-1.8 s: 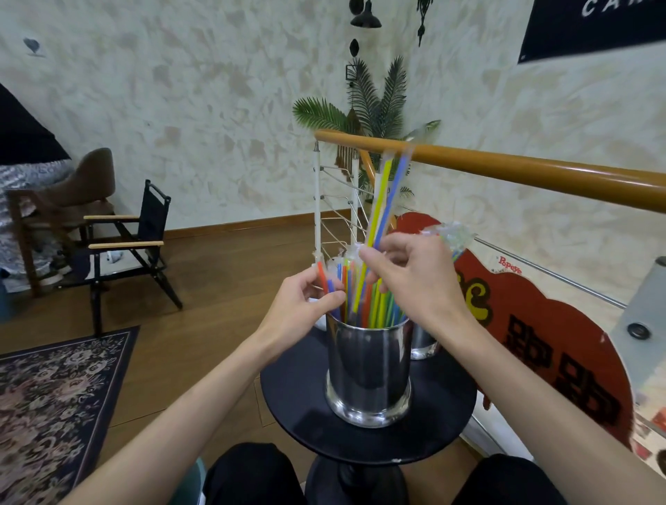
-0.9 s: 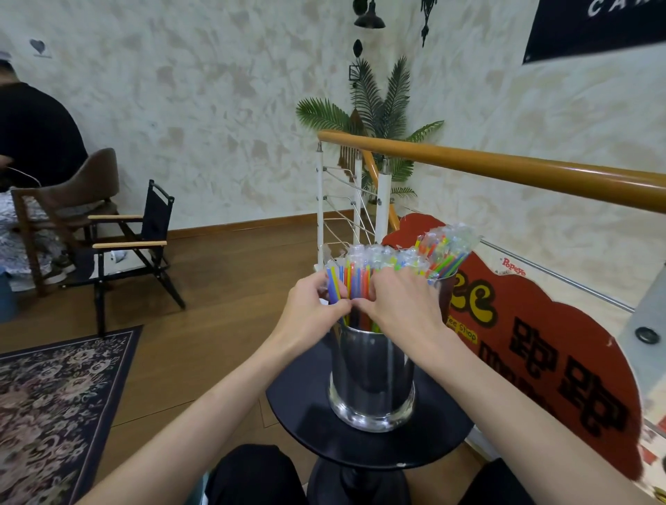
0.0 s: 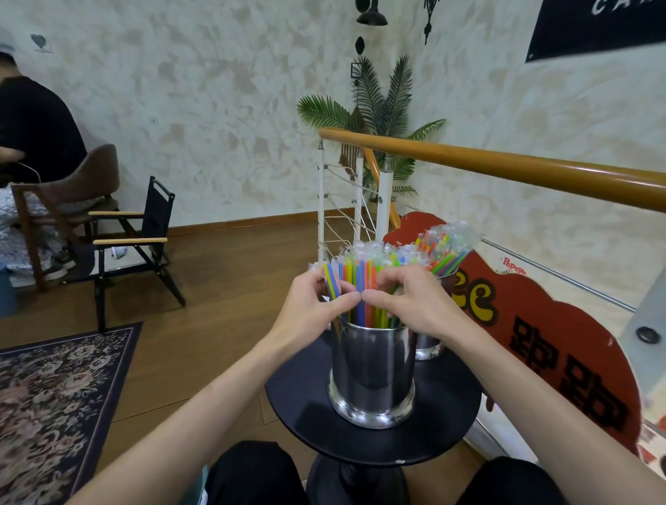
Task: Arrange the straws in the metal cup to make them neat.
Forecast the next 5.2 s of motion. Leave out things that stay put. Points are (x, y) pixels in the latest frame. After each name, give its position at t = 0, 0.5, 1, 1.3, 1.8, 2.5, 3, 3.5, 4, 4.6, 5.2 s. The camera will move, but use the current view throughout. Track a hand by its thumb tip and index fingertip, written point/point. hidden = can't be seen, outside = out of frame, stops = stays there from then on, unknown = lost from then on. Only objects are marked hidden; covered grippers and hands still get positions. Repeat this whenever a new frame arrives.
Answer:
bundle of colorful wrapped straws: (364, 279) (367, 277) (366, 279) (364, 278) (364, 279) (363, 280) (363, 280) (369, 289) stops
blue and orange straw bunch: (363, 285) (365, 284) (365, 285) (362, 284) (364, 286) (360, 287) (362, 286) (372, 257) (356, 258) (378, 227) (414, 172)
left hand: (359, 295)/(354, 294) (367, 303)/(366, 288) (359, 300)/(358, 285) (360, 305)/(355, 285) (361, 301)/(358, 277) (352, 289)/(355, 287) (349, 287)/(352, 277) (365, 304)/(350, 290) (366, 302)/(359, 305) (356, 291)/(343, 293) (349, 292)/(342, 287)
right hand: (359, 290)/(367, 298) (355, 293)/(369, 299) (354, 296)/(363, 294) (351, 294)/(359, 294) (356, 290)/(360, 290) (352, 302)/(354, 300) (351, 301)/(365, 287) (361, 244)/(368, 243) (358, 283)/(356, 282) (380, 248)/(362, 226) (391, 188)/(384, 209)

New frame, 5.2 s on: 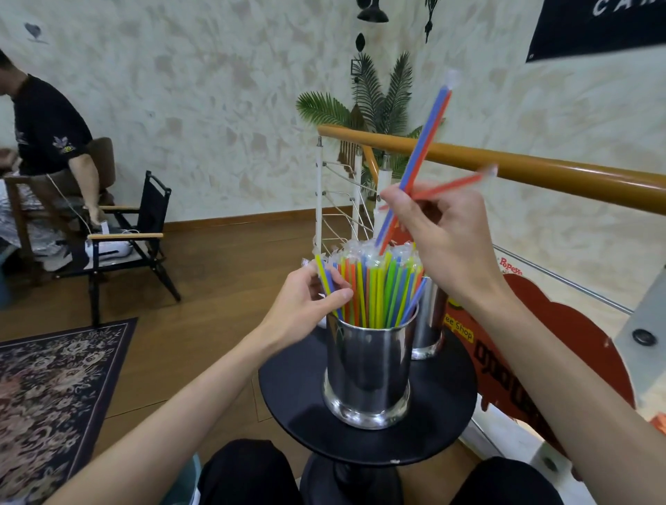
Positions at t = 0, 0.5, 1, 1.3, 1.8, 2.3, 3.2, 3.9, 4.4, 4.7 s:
bundle of colorful wrapped straws: (369, 288) (358, 290) (364, 275) (358, 278) (358, 279) (356, 279) (365, 292) (365, 293) (366, 278) (360, 280)
blue and orange straw bunch: (414, 170) (375, 252) (343, 291) (331, 289) (331, 290) (333, 290) (331, 285) (331, 287) hidden hidden
orange wrapped straw: hidden hidden hidden hidden hidden (356, 281) (377, 250) (397, 219) (345, 280) (332, 284)
left hand: (346, 291)/(339, 286) (344, 289)/(340, 278) (361, 288)/(346, 263) (342, 288)/(335, 276) (340, 294)/(337, 288) (355, 292)/(347, 277) (347, 286)/(339, 275) (344, 288)/(345, 282) (352, 284)/(346, 279) (340, 285)/(333, 282)
right hand: (390, 186)/(382, 207) (356, 262)/(377, 284) (350, 321)/(362, 322) (348, 313)/(356, 310) (342, 299)/(357, 305) (340, 307)/(357, 299) (378, 248)/(366, 243) (370, 231)/(371, 259) (345, 316)/(366, 324) (350, 310)/(356, 312)

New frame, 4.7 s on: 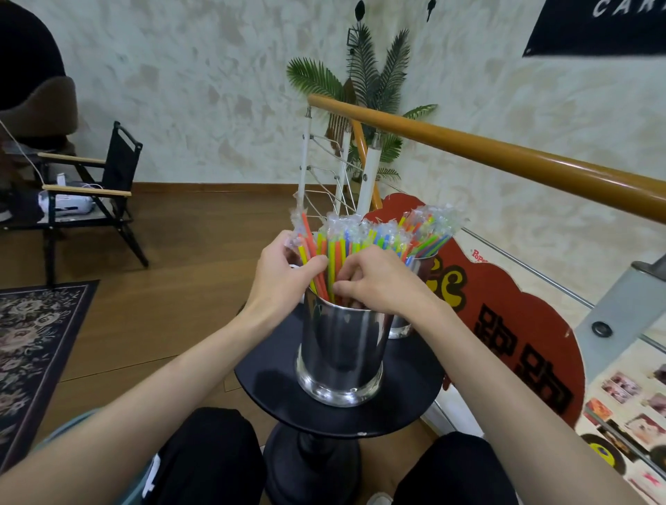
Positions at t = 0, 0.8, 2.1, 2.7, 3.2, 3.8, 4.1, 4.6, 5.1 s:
yellow wrapped straw: hidden (342, 263) (367, 198) (361, 213) (326, 246) (316, 250) (314, 251) (314, 250) (320, 249)
left hand: (323, 258)/(316, 254) (335, 261)/(325, 242) (332, 257)/(331, 240) (330, 256)/(324, 251) (335, 258)/(332, 254) (324, 260)/(327, 255) (325, 260)/(328, 253) (326, 262)/(327, 249) (333, 259)/(327, 245)
right hand: (331, 284)/(337, 287) (334, 272)/(341, 284) (374, 210)/(360, 179) (340, 247)/(364, 276) (333, 295)/(338, 296) (333, 263)/(343, 275) (344, 263)/(346, 279) (333, 266)/(338, 275) (348, 255)/(355, 244)

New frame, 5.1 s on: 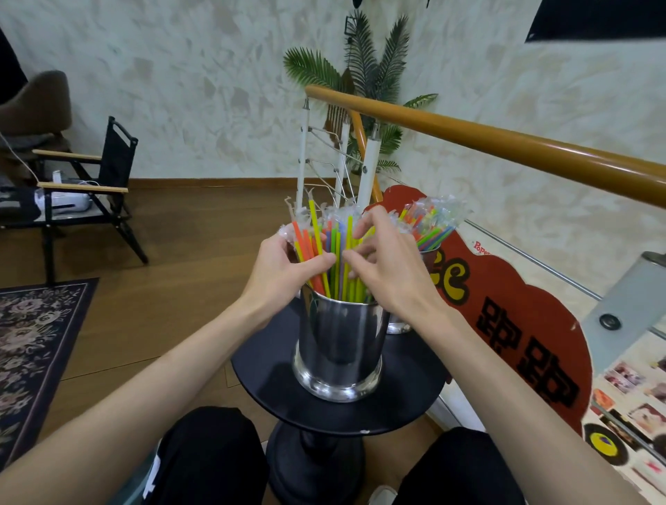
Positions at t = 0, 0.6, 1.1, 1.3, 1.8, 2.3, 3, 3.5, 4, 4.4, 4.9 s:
bundle of colorful wrapped straws: (338, 258) (348, 261) (340, 261) (349, 246) (345, 244) (337, 248) stops
yellow wrapped straw: (349, 252) (391, 148) (361, 211) (339, 235) (322, 242) stops
right hand: (347, 249)/(355, 239) (400, 152)/(393, 126) (335, 237)/(349, 272) (327, 275)/(356, 292) (334, 292)/(343, 297) (324, 257)/(341, 274) (338, 259)/(342, 270) (339, 258)/(341, 265) (336, 259)/(344, 269) stops

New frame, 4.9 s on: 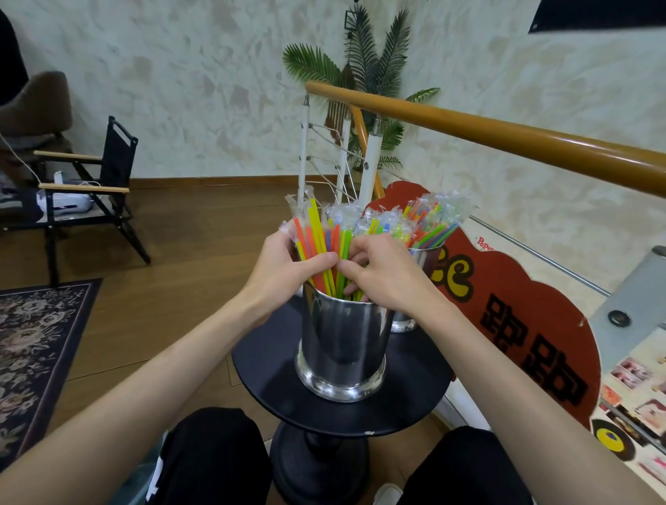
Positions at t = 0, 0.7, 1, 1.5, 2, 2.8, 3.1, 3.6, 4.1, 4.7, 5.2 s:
bundle of colorful wrapped straws: (342, 248) (342, 250) (342, 250) (342, 250) (345, 247) (356, 254) (353, 254) (355, 257) (350, 256) stops
bunch of two blue straws and one orange straw: hidden hidden hidden hidden hidden (399, 264) (393, 264) (391, 261) (374, 259) (362, 260) (369, 222)
left hand: (335, 253)/(330, 234) (332, 247)/(329, 231) (334, 249)/(329, 230) (337, 253)/(327, 231) (348, 256)/(335, 235) (355, 256)/(346, 233) (347, 256)/(343, 244) (365, 259)/(353, 236) (362, 272)/(357, 252) (355, 262)/(350, 243) (362, 271)/(362, 242)
right hand: (335, 260)/(345, 269) (344, 258)/(349, 269) (344, 259)/(349, 267) (339, 263)/(348, 262) (331, 273)/(338, 272) (384, 270)/(410, 276) (381, 269)/(400, 274) (388, 264)/(394, 266) (373, 254)/(376, 252) (353, 278)/(364, 271) (360, 213)/(367, 209)

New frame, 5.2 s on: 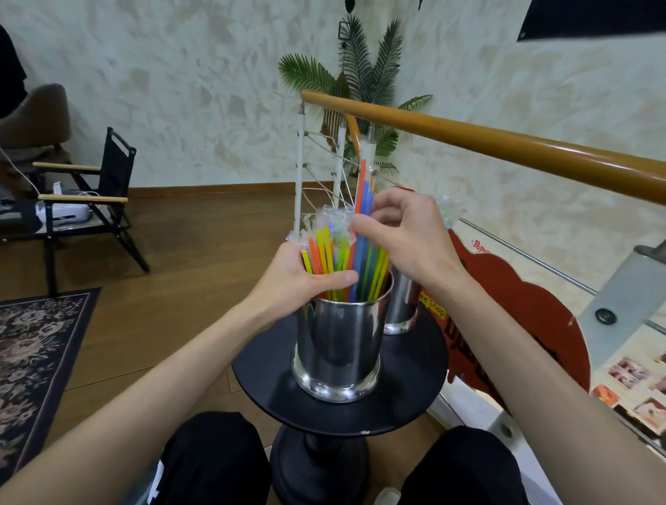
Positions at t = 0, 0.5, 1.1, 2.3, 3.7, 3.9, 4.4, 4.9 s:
bunch of two blue straws and one orange straw: (360, 227) (358, 217) (375, 209) (329, 246) (331, 257) (329, 258) (325, 258) hidden
left hand: (355, 274)/(355, 247) (352, 263)/(350, 239) (337, 261)/(336, 260) (340, 250)/(326, 230) (341, 274)/(326, 276) (335, 277)/(334, 273) (340, 272)/(339, 251) (351, 279)/(342, 267)
right hand: (351, 218)/(358, 214) (360, 231)/(344, 227) (376, 189)/(363, 172) (326, 298)/(349, 290) (370, 269)/(384, 264) (375, 268)/(386, 267) (365, 269)/(372, 272) (362, 272)/(371, 264)

